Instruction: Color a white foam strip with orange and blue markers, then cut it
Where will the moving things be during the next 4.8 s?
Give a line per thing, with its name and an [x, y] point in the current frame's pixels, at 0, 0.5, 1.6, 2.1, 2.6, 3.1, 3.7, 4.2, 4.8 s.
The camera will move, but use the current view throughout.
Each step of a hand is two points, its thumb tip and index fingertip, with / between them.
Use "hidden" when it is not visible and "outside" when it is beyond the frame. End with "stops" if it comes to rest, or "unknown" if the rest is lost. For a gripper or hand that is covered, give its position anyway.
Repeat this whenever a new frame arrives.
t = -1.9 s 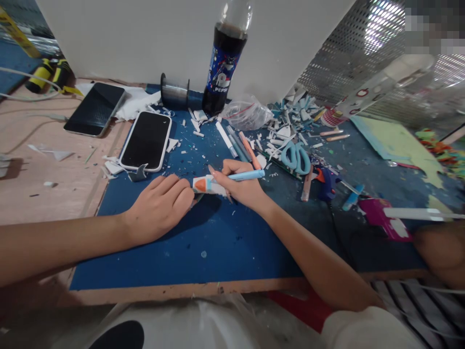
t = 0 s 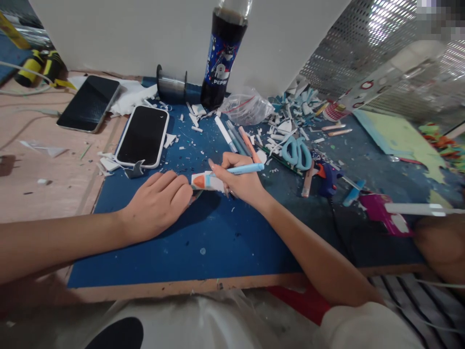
right hand: [212, 165]/[231, 178] [211, 167]/[231, 179] [212, 165]/[233, 178] [211, 164]/[233, 178] [212, 162]/[232, 180] [210, 167]/[233, 180] [212, 168]/[234, 179] [210, 173]/[233, 182] [210, 174]/[234, 182]

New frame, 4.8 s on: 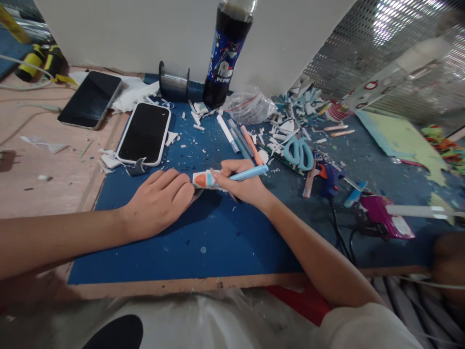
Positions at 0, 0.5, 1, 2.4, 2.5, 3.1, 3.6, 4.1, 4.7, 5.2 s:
right hand: [212, 173]/[236, 181] [216, 160]/[236, 178] [214, 162]/[233, 178] [214, 169]/[237, 180] [214, 171]/[237, 181] [214, 166]/[232, 178] [215, 163]/[235, 176] [215, 165]/[234, 178] [213, 166]/[232, 178] [215, 163]/[236, 175]

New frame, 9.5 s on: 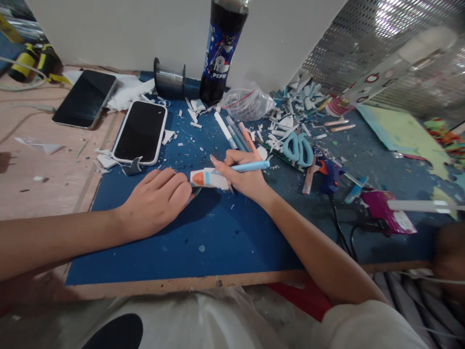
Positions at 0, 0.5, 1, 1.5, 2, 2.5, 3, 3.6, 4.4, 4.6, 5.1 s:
right hand: [215, 162]/[235, 176] [215, 165]/[237, 176] [213, 171]/[239, 180] [214, 169]/[238, 180] [215, 164]/[236, 176] [215, 161]/[235, 175] [217, 160]/[237, 174] [217, 163]/[239, 175] [215, 171]/[238, 182] stops

